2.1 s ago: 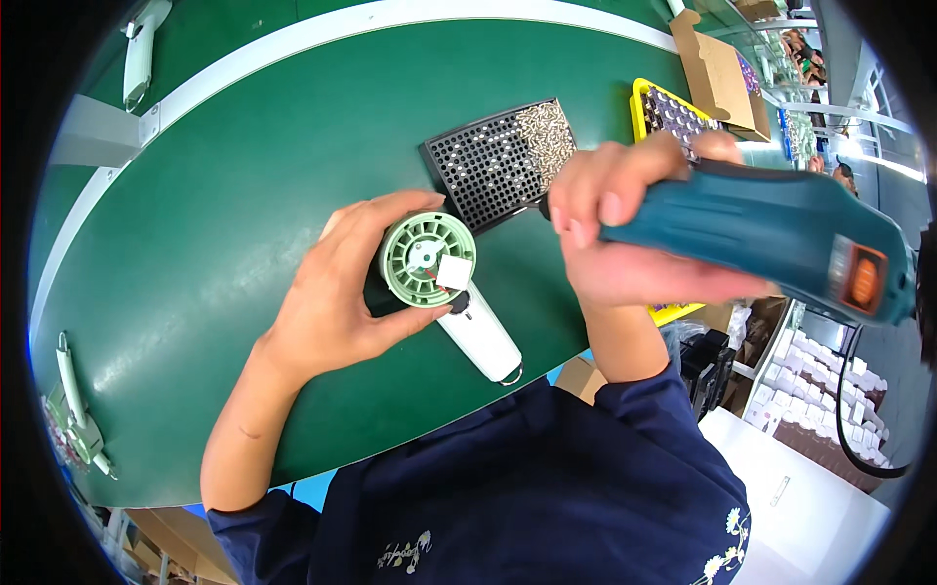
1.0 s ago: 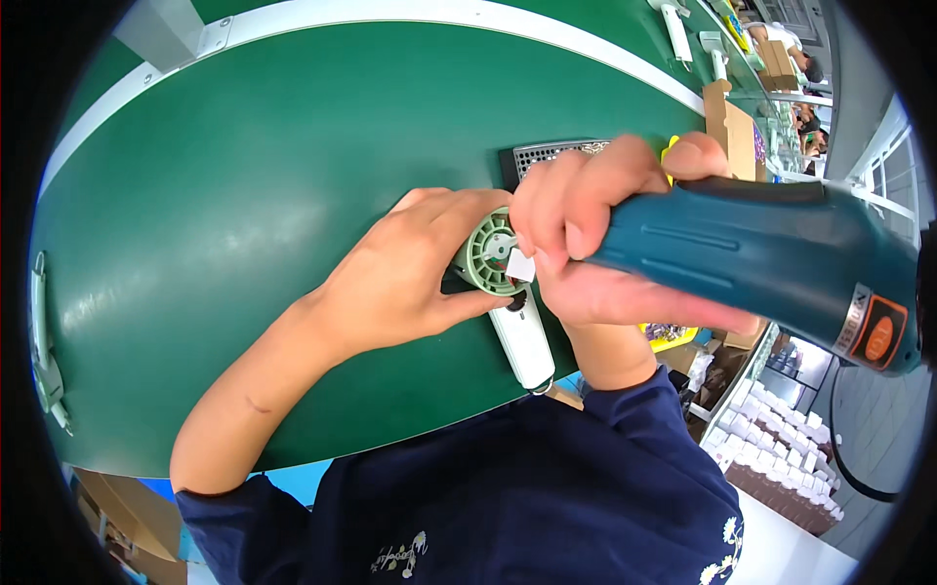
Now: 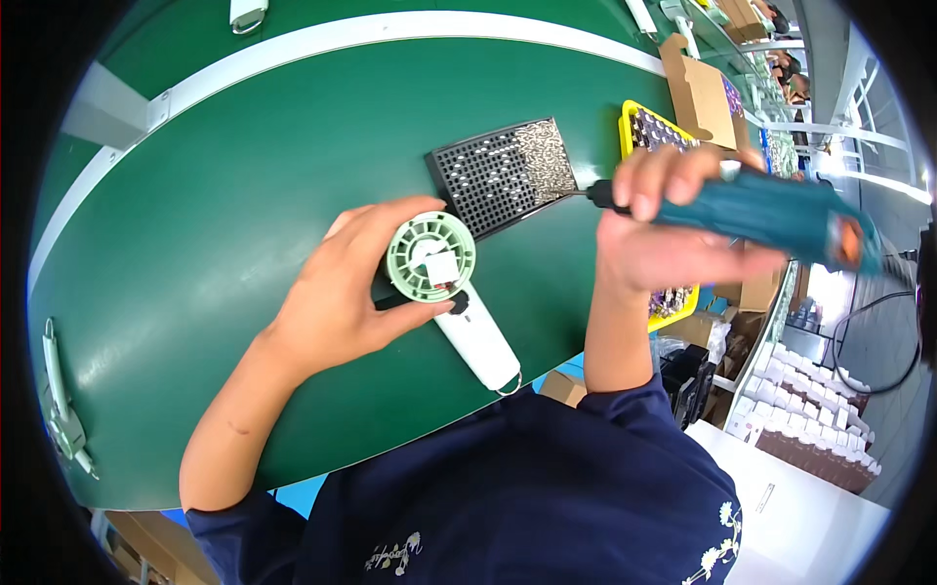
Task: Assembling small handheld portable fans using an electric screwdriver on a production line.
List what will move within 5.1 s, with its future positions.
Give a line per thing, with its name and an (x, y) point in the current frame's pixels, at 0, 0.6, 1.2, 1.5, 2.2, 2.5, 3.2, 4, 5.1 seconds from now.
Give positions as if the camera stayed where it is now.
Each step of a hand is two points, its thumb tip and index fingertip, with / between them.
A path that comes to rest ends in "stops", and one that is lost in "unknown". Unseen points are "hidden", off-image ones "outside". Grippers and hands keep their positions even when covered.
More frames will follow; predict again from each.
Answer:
teal electric screwdriver: (732, 209) (692, 205) (696, 209) (705, 220) (696, 266) (674, 267) (672, 291) (677, 176) (686, 183)
right hand: (777, 289)/(756, 142) (731, 270)/(678, 134) (724, 297)/(666, 144) (738, 301)/(686, 145) (776, 390)/(729, 193) (726, 375)/(619, 183) (709, 391)/(604, 227) (720, 254)/(645, 104) (744, 258)/(676, 114)

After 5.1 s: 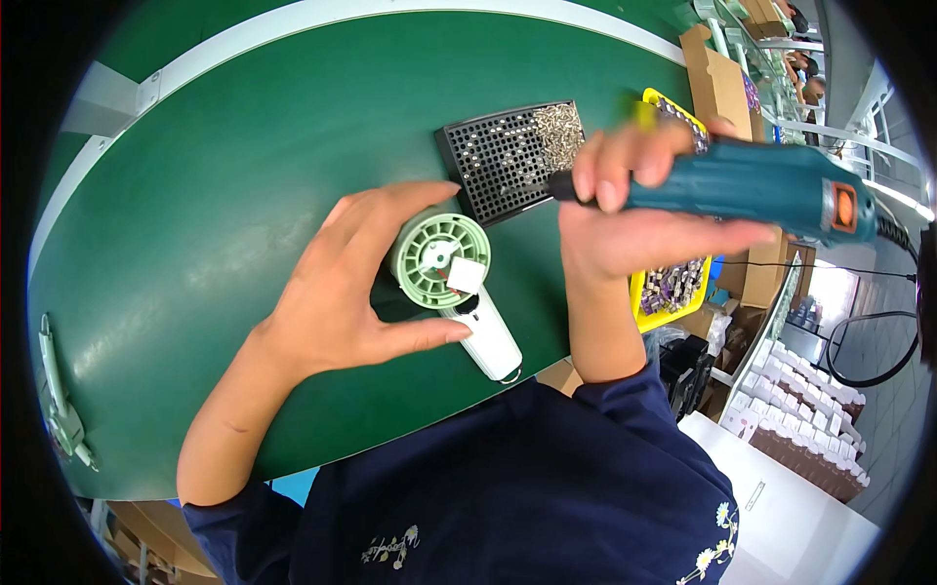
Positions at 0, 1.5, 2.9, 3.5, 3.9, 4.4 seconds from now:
teal electric screwdriver: (717, 186) (715, 383) (754, 272) (721, 204) (710, 201) (725, 184)
white and green handheld fan: (463, 297) (464, 283) (429, 227) outside stops
white and green handheld fan: hidden hidden hidden hidden (56, 351) (344, 269)
left hand: (443, 303)/(448, 196) (445, 302)/(425, 293) (406, 229)/(391, 125) outside unknown
right hand: (768, 269)/(715, 113) (745, 436)/(679, 309) (762, 317)/(743, 206) (753, 231)/(711, 154) (749, 222)/(708, 142) (747, 250)/(683, 107)

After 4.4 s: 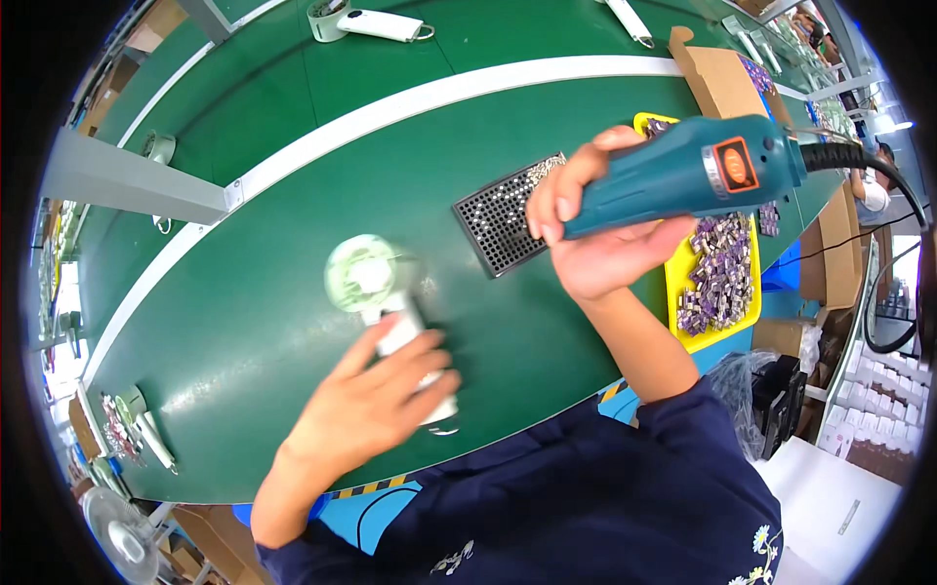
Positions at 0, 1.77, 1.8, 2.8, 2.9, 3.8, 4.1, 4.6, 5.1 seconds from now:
teal electric screwdriver: (666, 178) (669, 191) (658, 190) (519, 172) (511, 174) (630, 163) (616, 161) (595, 168) (602, 151)
white and green handheld fan: (389, 319) (454, 316) (454, 317) (447, 317) (452, 318) (442, 314) stops
left hand: (411, 400)/(435, 377) (458, 320)/(427, 239) (458, 319)/(427, 239) (461, 315)/(430, 241) (463, 315)/(434, 239) (443, 316)/(423, 240) (440, 312)/(420, 240) (439, 310)/(415, 236) (446, 313)/(435, 277)
right hand: (717, 236)/(601, 127) (786, 310)/(576, 94) (785, 307)/(565, 87) (630, 287)/(432, 151) (616, 289)/(435, 168) (703, 245)/(573, 102) (687, 226)/(560, 105) (649, 269)/(512, 114) (658, 230)/(530, 98)

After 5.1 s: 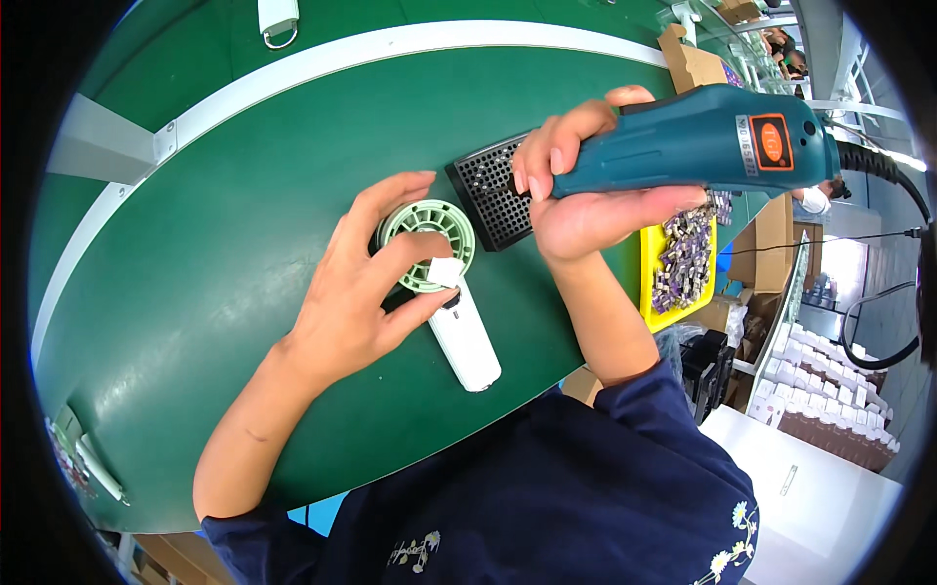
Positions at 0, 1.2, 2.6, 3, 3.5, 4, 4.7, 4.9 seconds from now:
teal electric screwdriver: (681, 149) (712, 230) (719, 238) (705, 242) (692, 244) (686, 259) (699, 145) (697, 173)
white and green handheld fan: (445, 292) (452, 288) (453, 292) (453, 293) (457, 297) (452, 294) (445, 276) (443, 273)
left hand: (447, 291)/(443, 250) (449, 284)/(434, 246) (450, 291)/(443, 256) (446, 291)/(442, 253) (449, 294)/(443, 255) (449, 293)/(442, 188) (435, 272)/(417, 175) (430, 269)/(408, 171)
right hand: (716, 233)/(609, 71) (795, 335)/(676, 93) (789, 359)/(653, 103) (787, 377)/(631, 100) (769, 345)/(604, 123) (722, 363)/(615, 192) (767, 240)/(691, 84) (741, 253)/(674, 91)

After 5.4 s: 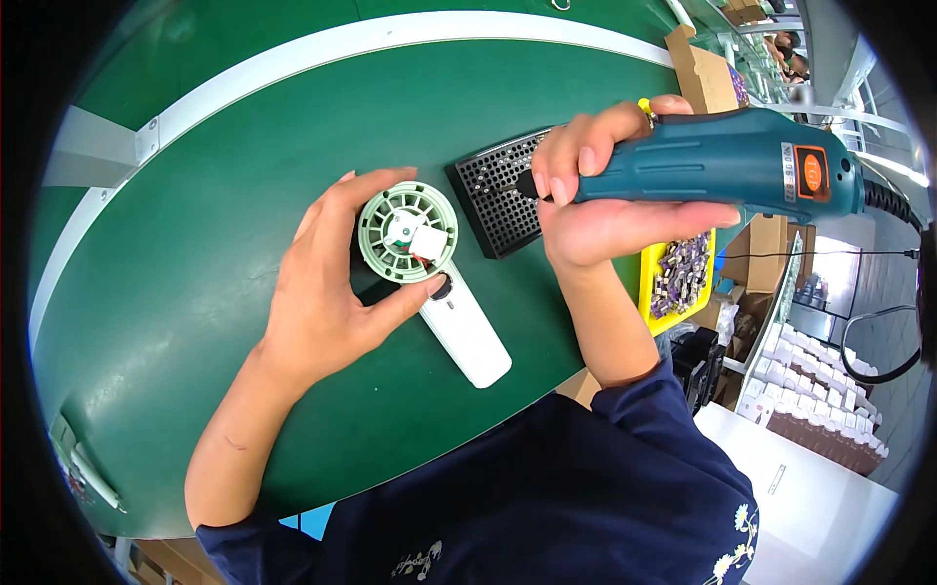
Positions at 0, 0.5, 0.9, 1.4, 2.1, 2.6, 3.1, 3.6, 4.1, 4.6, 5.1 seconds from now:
teal electric screwdriver: (700, 165) (708, 162) (762, 213) (724, 249) (630, 246) (527, 190) (678, 230) (664, 226) (684, 237) (738, 182) (716, 179)
white and green handheld fan: (436, 282) (439, 279) (440, 275) (454, 270) (485, 261) (452, 270) outside outside stops
white and green handheld fan: (83, 467) (83, 467) (83, 467) (83, 467) (83, 467) (83, 467) (83, 467) (83, 467) (110, 417) (420, 290) (417, 293)
left hand: (433, 279)/(401, 177) (435, 276)/(402, 176) (433, 277)/(403, 180) (438, 276)/(411, 172) (474, 266)/(444, 167) (437, 252)/(416, 145) outside unknown
right hand: (741, 252)/(661, 81) (735, 257)/(634, 80) (815, 314)/(777, 105) (783, 385)/(651, 103) (669, 343)/(512, 188) (566, 284)/(416, 162) (714, 236)/(680, 183) (698, 231)/(656, 177) (709, 253)/(670, 196) (766, 247)/(698, 115) (758, 267)/(703, 107)

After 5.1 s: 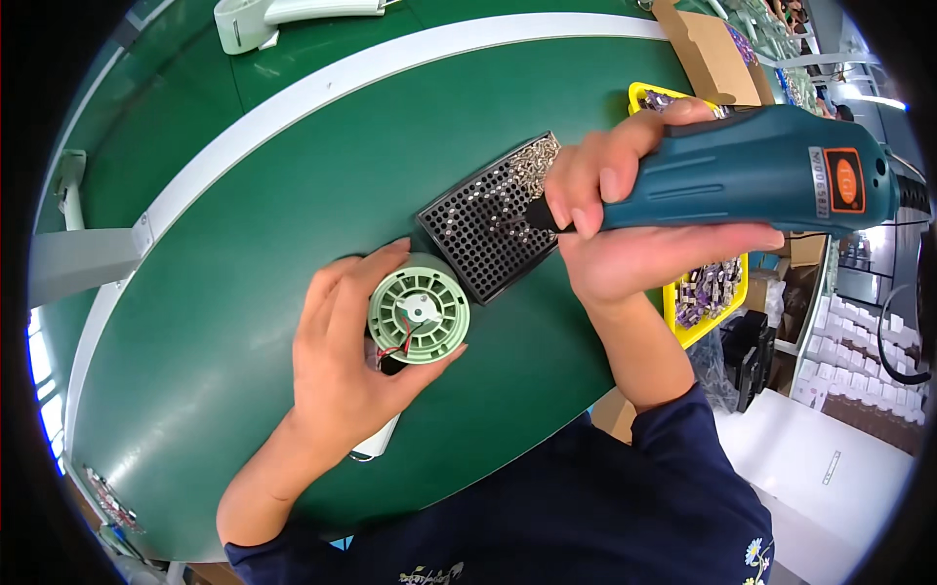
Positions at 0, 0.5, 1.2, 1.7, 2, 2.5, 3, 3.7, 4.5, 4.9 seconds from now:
teal electric screwdriver: (717, 178) (723, 198) (734, 261) (703, 249) (725, 317) (727, 353) (716, 361) (768, 391) (737, 302) (698, 282)
white and green handheld fan: (400, 351) (419, 356) (422, 357) (422, 355) (422, 356) (422, 355) (425, 355) (420, 361) (421, 360) (427, 356)
left hand: (442, 338)/(404, 252) (447, 335)/(417, 260) (451, 331)/(418, 259) (450, 330)/(420, 262) (450, 332)/(413, 261) (452, 330)/(411, 260) (453, 332)/(420, 261) (455, 333)/(447, 281) (459, 332)/(430, 258) (466, 343)/(439, 249)
right hand: (783, 282)/(681, 85) (777, 322)/(670, 102) (868, 443)/(833, 74) (852, 430)/(679, 35) (848, 443)/(838, 129) (823, 460)/(822, 311) (807, 464)/(781, 316) (825, 476)/(867, 347) (779, 429)/(643, 168) (774, 391)/(569, 194)

